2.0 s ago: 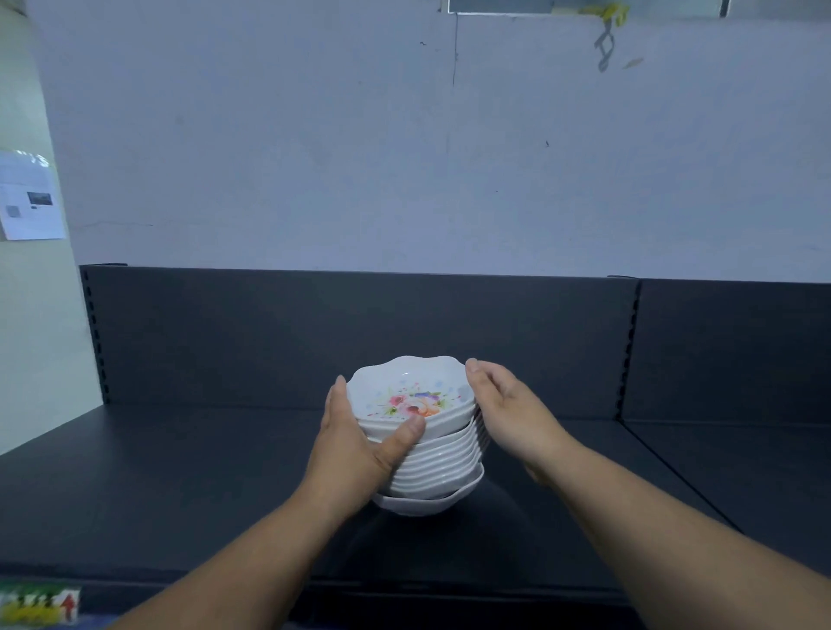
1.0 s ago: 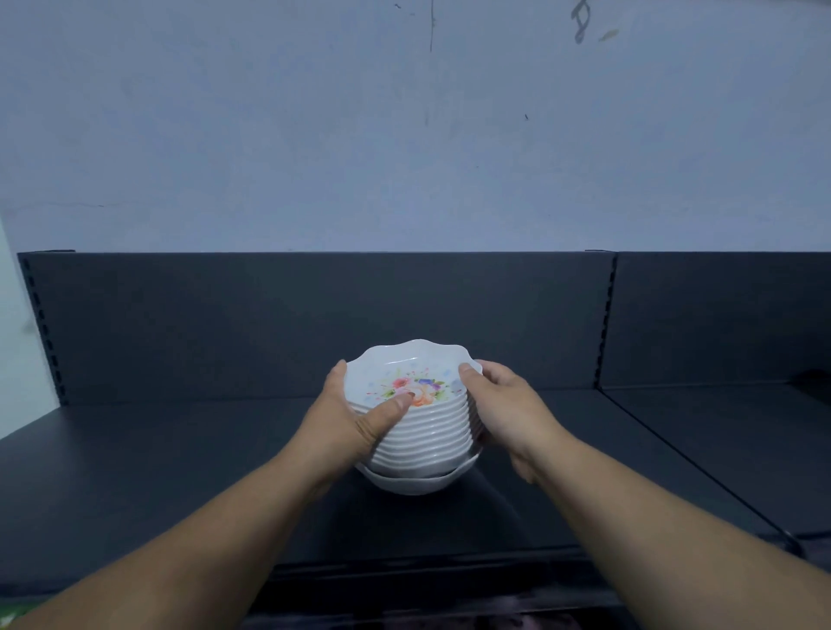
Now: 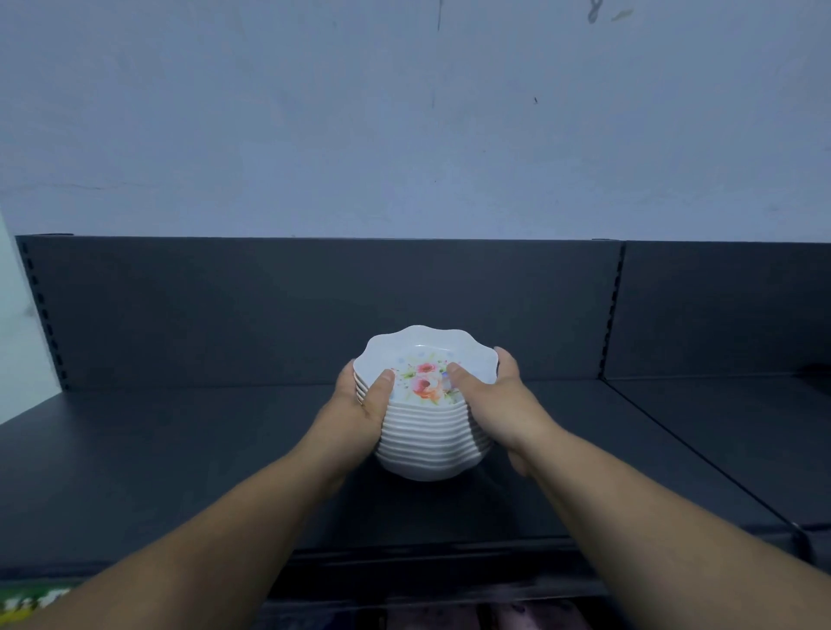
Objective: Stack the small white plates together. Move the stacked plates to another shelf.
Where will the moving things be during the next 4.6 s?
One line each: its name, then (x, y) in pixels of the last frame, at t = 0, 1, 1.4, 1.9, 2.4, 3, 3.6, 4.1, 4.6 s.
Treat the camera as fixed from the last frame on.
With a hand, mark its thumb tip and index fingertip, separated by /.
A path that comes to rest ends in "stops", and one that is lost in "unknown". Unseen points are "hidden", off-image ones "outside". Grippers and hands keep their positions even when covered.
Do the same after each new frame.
stack of small white floral plates: (426, 403) (462, 409) (462, 404) (401, 384) (401, 384) hidden hidden hidden hidden
left hand: (388, 368)/(369, 353) (428, 362)/(401, 349) (424, 357)/(401, 355) (624, 373)/(565, 328) outside outside outside outside outside
right hand: (450, 362)/(490, 342) (481, 355)/(522, 344) (484, 354)/(527, 347) (662, 396)/(656, 395) outside outside outside outside outside

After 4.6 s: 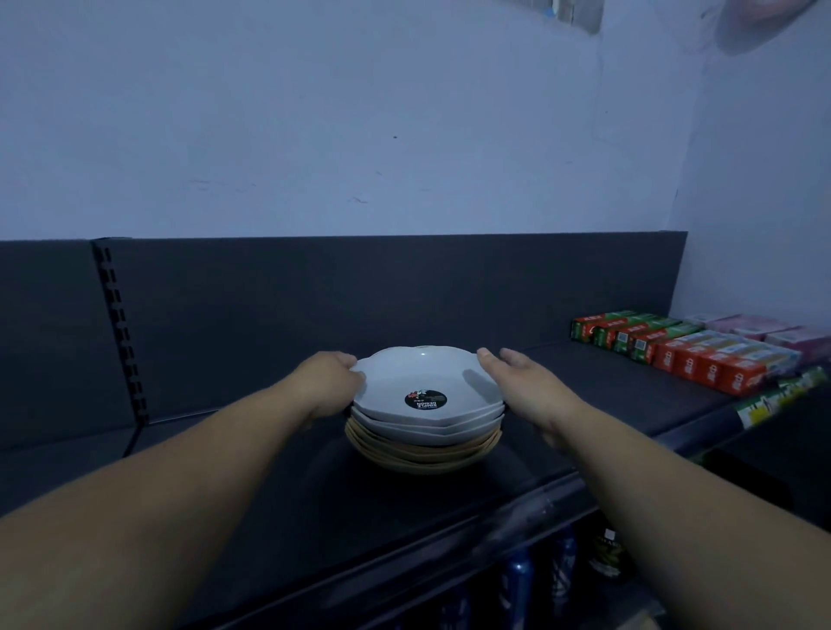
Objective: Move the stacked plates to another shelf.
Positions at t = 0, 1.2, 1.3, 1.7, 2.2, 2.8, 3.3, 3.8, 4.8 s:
stack of grey and tan plates: (425, 409) (421, 393) (422, 395) (424, 405) (420, 408) (411, 408) stops
left hand: (358, 377)/(369, 375) (380, 353)/(346, 323) (379, 357)/(355, 338) (372, 367)/(347, 363) (349, 369)/(330, 367) (329, 381)/(337, 372) (340, 378)/(334, 351) (350, 362)/(342, 384) (340, 357)/(332, 344)
right hand: (480, 343)/(500, 345) (472, 346)/(499, 337) (468, 344)/(496, 336) (460, 360)/(478, 363) (462, 360)/(481, 360) (443, 360)/(465, 362) (450, 358)/(457, 371) (464, 366)/(495, 369) (455, 344)/(466, 356)

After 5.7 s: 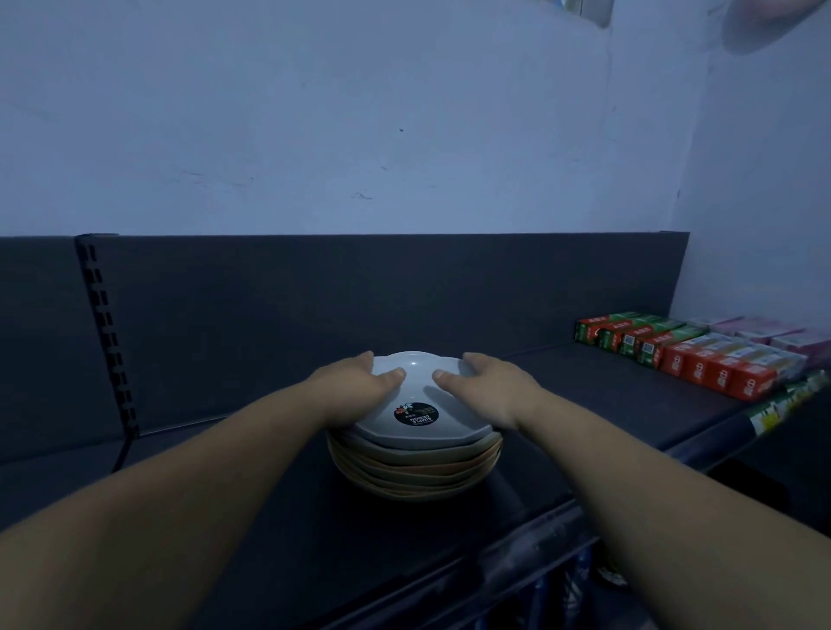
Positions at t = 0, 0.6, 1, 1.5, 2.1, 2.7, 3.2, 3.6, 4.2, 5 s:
stack of grey and tan plates: (415, 425) (417, 423) (417, 415) (350, 469) hidden hidden hidden hidden hidden hidden
left hand: (405, 364)/(374, 348) (365, 385)/(380, 403) (349, 379)/(368, 389) (240, 465)/(275, 447) unknown
right hand: (436, 367)/(461, 357) (472, 361)/(463, 372) (479, 372)/(464, 361) (422, 393)/(392, 392) unknown

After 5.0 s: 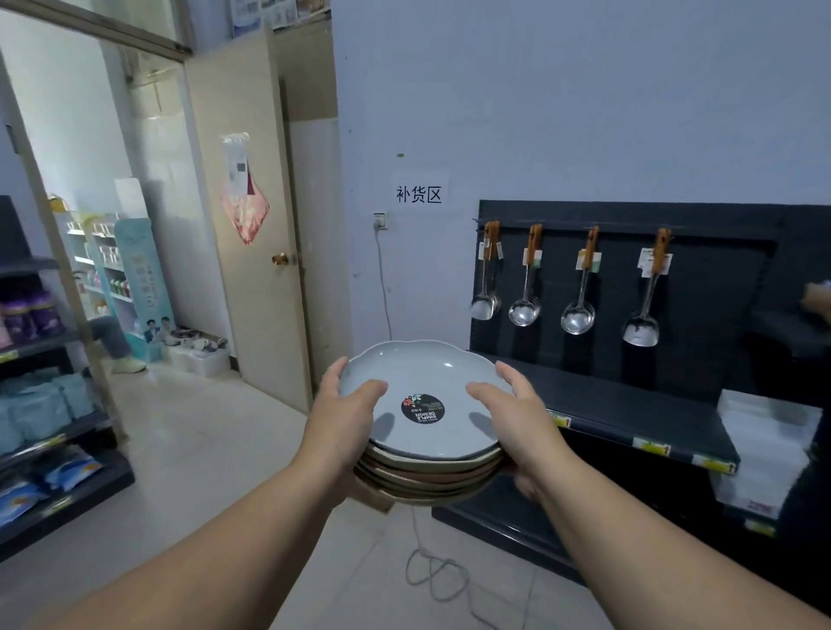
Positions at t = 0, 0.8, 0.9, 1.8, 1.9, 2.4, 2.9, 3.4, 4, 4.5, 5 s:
stack of grey and tan plates: (423, 420) (487, 330) (489, 325) (471, 302) (481, 307) (542, 340) (555, 373) stops
left hand: (382, 380)/(351, 351) (466, 307)/(449, 296) (469, 303)/(452, 293) (461, 289)/(456, 281) (470, 294)/(466, 285) (527, 327)/(522, 321) (542, 361)/(536, 354) (544, 367)/(536, 358) (543, 362)/(534, 355) (548, 331)/(543, 320) (560, 303)/(566, 289)
right hand: (468, 384)/(489, 358) (519, 315)/(535, 305) (519, 312)/(535, 302) (497, 297)/(514, 293) (507, 302)/(523, 299) (568, 334)/(579, 333) (579, 369)/(590, 367) (577, 375)/(590, 373) (579, 371)/(593, 371) (580, 334)/(596, 333) (576, 309)/(603, 309)

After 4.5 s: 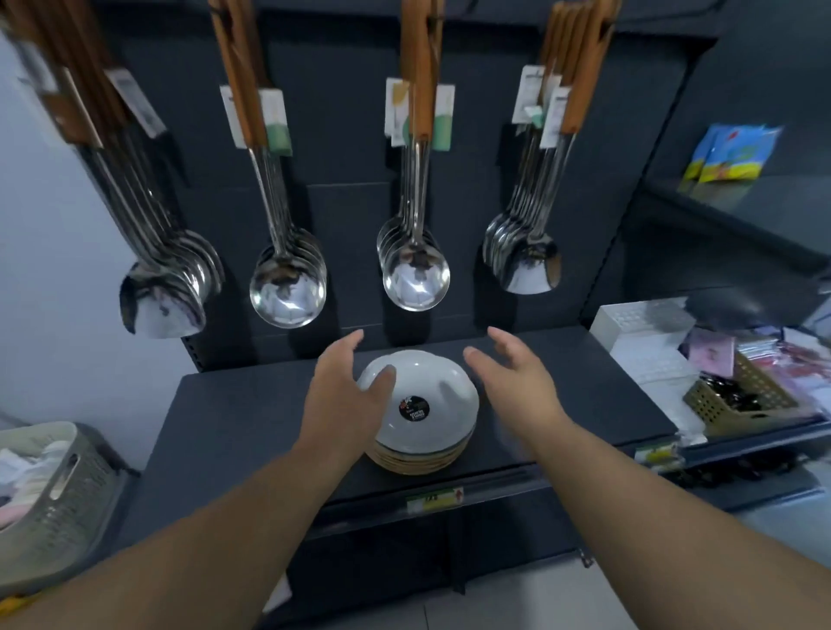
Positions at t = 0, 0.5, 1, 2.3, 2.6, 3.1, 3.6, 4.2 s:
left hand: (391, 364)/(360, 323) (510, 386)/(477, 271) unknown
right hand: (469, 344)/(491, 318) (608, 412)/(670, 353) unknown

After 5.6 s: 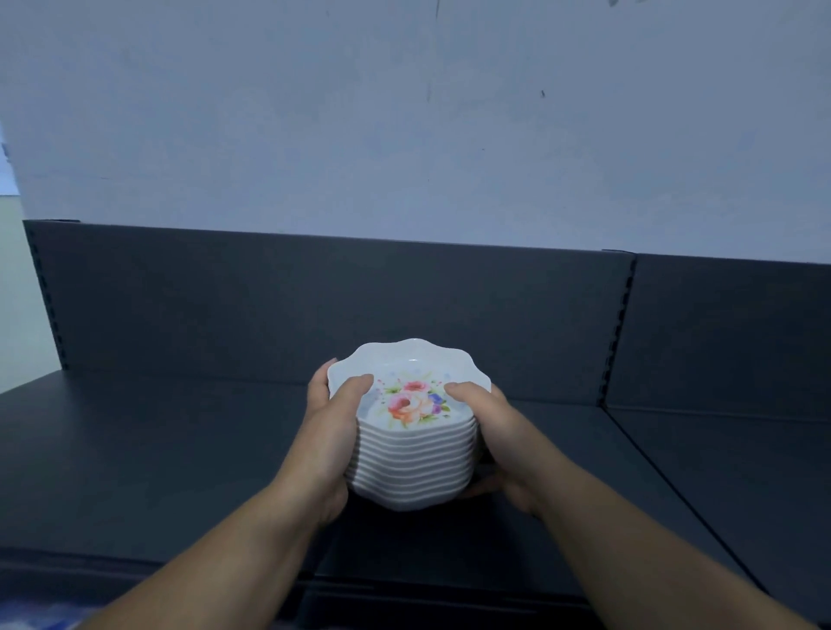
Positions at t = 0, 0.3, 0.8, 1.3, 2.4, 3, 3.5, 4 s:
stack of small white floral plates: (410, 423) (424, 425) (502, 501) hidden hidden hidden hidden hidden
left hand: (369, 377)/(347, 353) (383, 375)/(351, 346) (441, 460)/(370, 407) unknown
right hand: (449, 390)/(448, 385) (472, 382)/(467, 373) (547, 443)/(533, 413) outside unknown

